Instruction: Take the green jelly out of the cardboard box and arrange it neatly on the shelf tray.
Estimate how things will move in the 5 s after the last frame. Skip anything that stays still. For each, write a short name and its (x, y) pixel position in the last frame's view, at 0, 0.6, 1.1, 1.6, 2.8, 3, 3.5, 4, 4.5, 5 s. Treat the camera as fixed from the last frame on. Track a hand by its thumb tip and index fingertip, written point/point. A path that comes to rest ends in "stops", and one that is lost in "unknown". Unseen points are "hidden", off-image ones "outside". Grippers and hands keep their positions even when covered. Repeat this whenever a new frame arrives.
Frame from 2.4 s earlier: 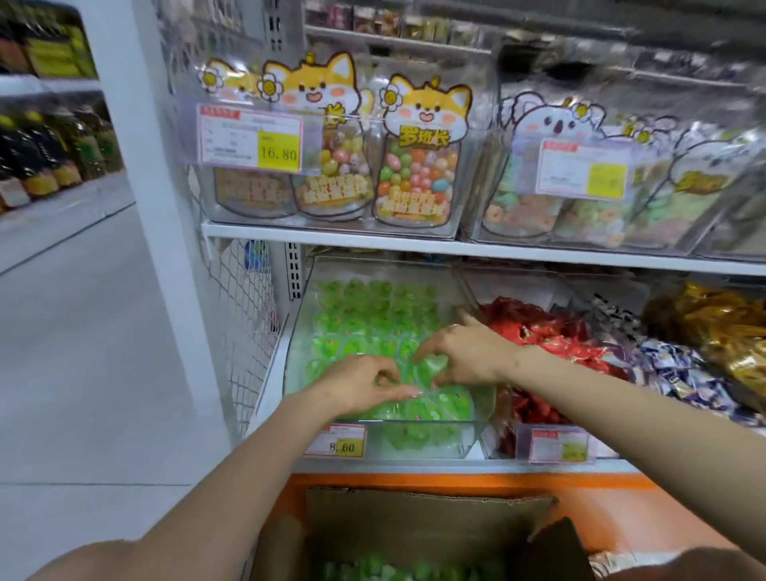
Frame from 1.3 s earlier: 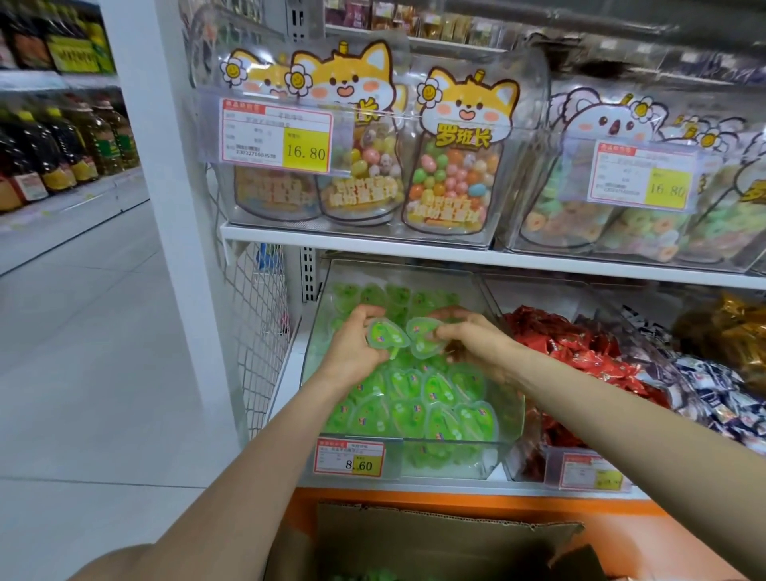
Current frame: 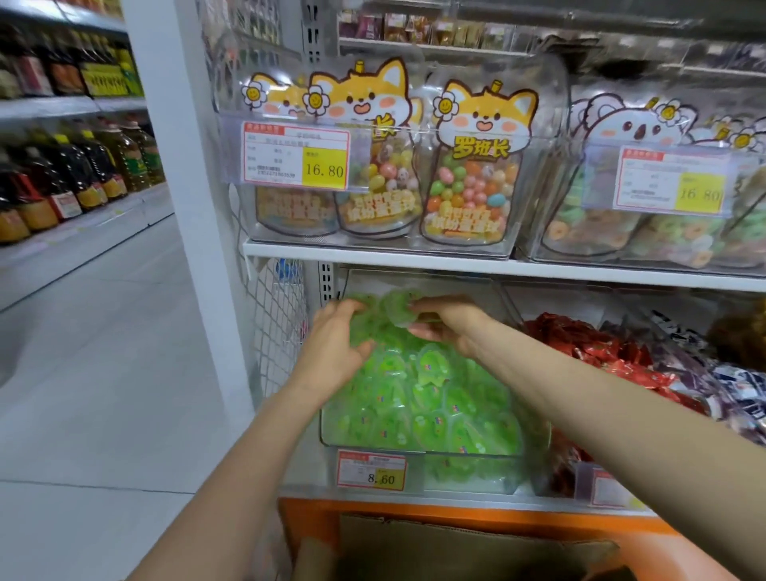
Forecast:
green jelly cup: (400, 308) (382, 321) (389, 310) (389, 310) hidden hidden hidden hidden hidden hidden
green jelly cup: hidden hidden (436, 364) (433, 362) (389, 329) stops
left hand: (373, 340)/(363, 303) (331, 341)/(326, 317) (340, 330)/(338, 306) (401, 346)/(401, 329) (375, 328)/(391, 297) (372, 324)/(392, 293) (369, 333)/(392, 295) (380, 342)/(394, 298) (382, 341)/(393, 295) (388, 341)/(399, 299)
right hand: (405, 310)/(410, 308) (370, 325)/(377, 321) (397, 310)/(400, 313) (424, 369)/(442, 366) (401, 334)/(399, 333) (406, 330)/(406, 330) (404, 329)/(404, 322) (397, 333)/(401, 335) (398, 331)/(401, 335) (393, 327)/(404, 324)

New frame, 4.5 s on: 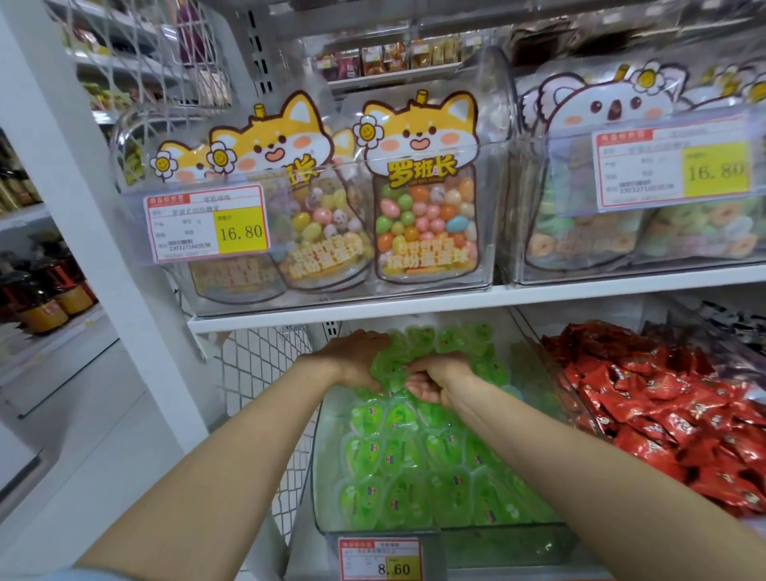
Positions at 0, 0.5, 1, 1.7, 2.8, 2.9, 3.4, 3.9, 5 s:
left hand: (387, 387)/(395, 332) (393, 387)/(401, 336) (373, 397)/(377, 352) (388, 405)/(392, 356) outside outside outside outside outside
right hand: (405, 372)/(408, 377) (398, 369)/(410, 363) (391, 380)/(386, 343) (404, 396)/(391, 350) outside outside outside outside outside

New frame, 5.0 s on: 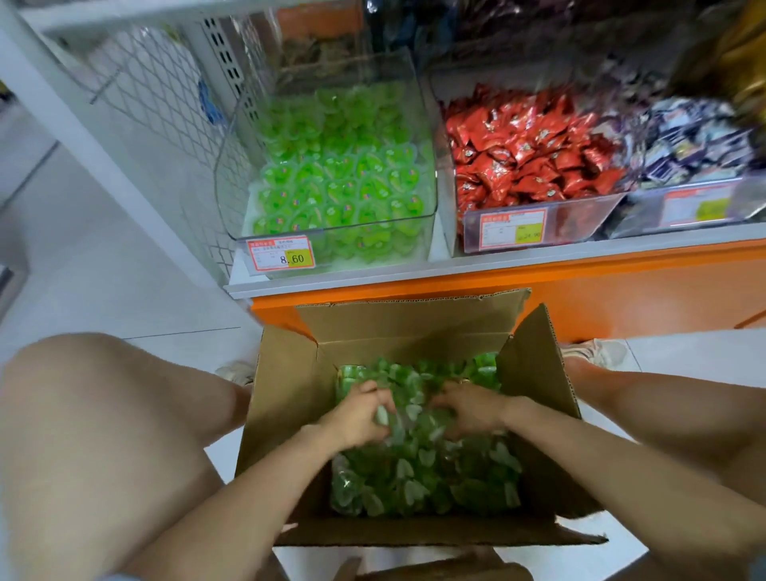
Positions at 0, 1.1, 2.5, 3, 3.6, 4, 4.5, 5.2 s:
handful of green jelly cups: (409, 414) (331, 164) hidden hidden hidden hidden hidden hidden
green jelly cup: hidden hidden (334, 145) (319, 132) (332, 122) (337, 125) (342, 113) hidden
green jelly cup: hidden hidden hidden hidden (390, 177) (390, 177) (390, 177) (346, 128)
left hand: (390, 429)/(394, 407) (321, 189)/(317, 179) (340, 155)/(319, 123) (324, 151)/(300, 119) (318, 138)/(305, 108) (300, 133)/(300, 116) (337, 133)/(327, 113) (345, 148)/(331, 114)
right hand: (439, 435)/(421, 402) (331, 176)/(329, 132) (323, 149)/(347, 125) (308, 146)/(332, 122) (330, 150)/(335, 115) (332, 140)/(330, 111) (352, 117)/(347, 92) (354, 140)/(357, 102)

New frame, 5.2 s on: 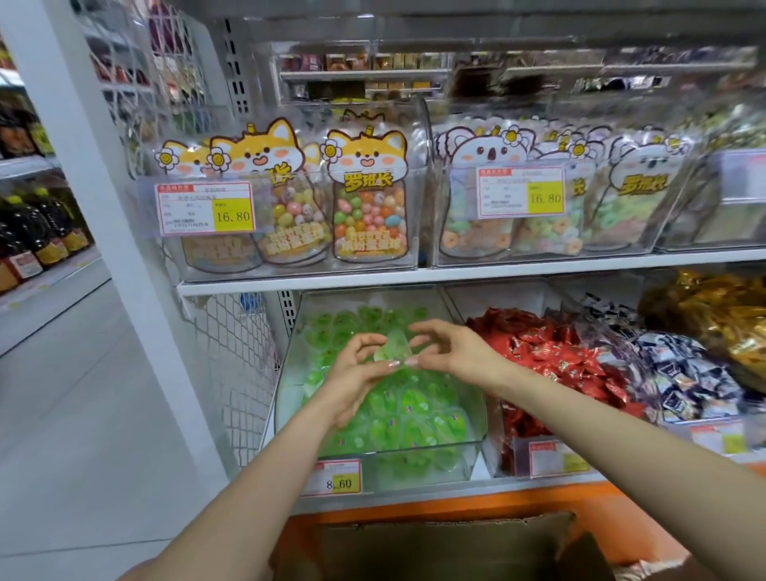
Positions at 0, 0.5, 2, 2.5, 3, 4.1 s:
green jelly cup: (346, 407) (346, 407) (396, 388) (399, 370) (421, 320) (417, 322)
left hand: (397, 370)/(388, 344) (372, 386)/(357, 347) (387, 360)/(392, 396) (400, 348)/(423, 362) (362, 356)/(359, 361) (347, 365)/(350, 368)
right hand: (407, 366)/(407, 332) (394, 351)/(402, 315) (397, 426)/(381, 356) (401, 390)/(404, 343) (418, 336)/(421, 297) (416, 341)/(411, 304)

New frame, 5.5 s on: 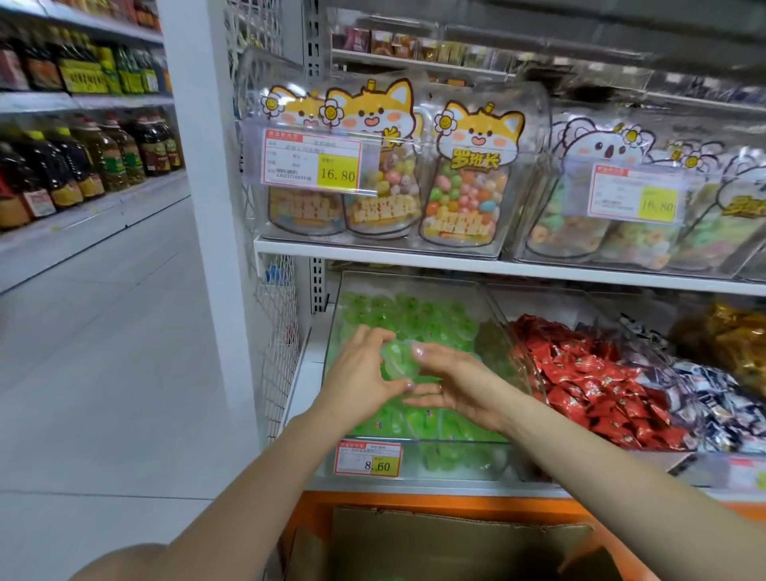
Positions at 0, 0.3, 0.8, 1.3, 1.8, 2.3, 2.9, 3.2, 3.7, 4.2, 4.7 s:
green jelly cup: (400, 358) (378, 349) (349, 345) (354, 340) stops
left hand: (412, 377)/(395, 328) (361, 330)/(347, 305) (312, 353)/(320, 346) (365, 398)/(380, 384) outside outside outside outside outside outside (496, 580)/(524, 548)
right hand: (407, 355)/(397, 352) (379, 354)/(388, 349) (361, 349)/(367, 343) (412, 378)/(409, 362) outside outside outside outside outside outside (552, 578)/(550, 564)

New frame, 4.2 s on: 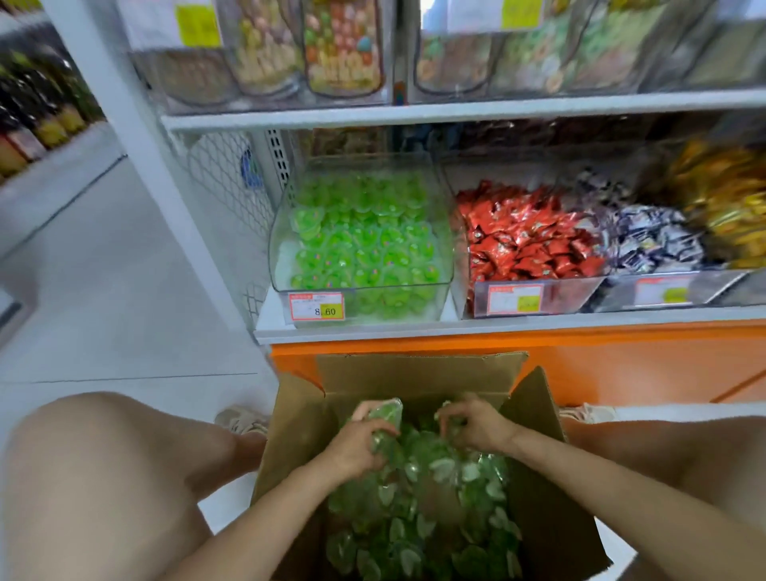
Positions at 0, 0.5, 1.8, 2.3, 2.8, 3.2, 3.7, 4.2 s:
handful of green jelly cups: (413, 425) (418, 374) (371, 251) hidden hidden hidden hidden hidden
green jelly cup: hidden hidden (404, 257) (402, 252) (413, 239) (380, 216) (374, 231) (365, 191)
left hand: (386, 454)/(399, 430) (407, 372)/(426, 348) (350, 260)/(376, 224) (372, 279)/(373, 246) (378, 267)/(378, 236) (386, 228)/(377, 200) (363, 223)/(357, 220) (346, 238)/(333, 221)
right hand: (453, 437)/(440, 430) (451, 368)/(445, 356) (396, 248)/(380, 237) (392, 268)/(387, 235) (399, 255)/(397, 228) (388, 210)/(378, 205) (368, 256)/(363, 208) (353, 206)/(365, 171)

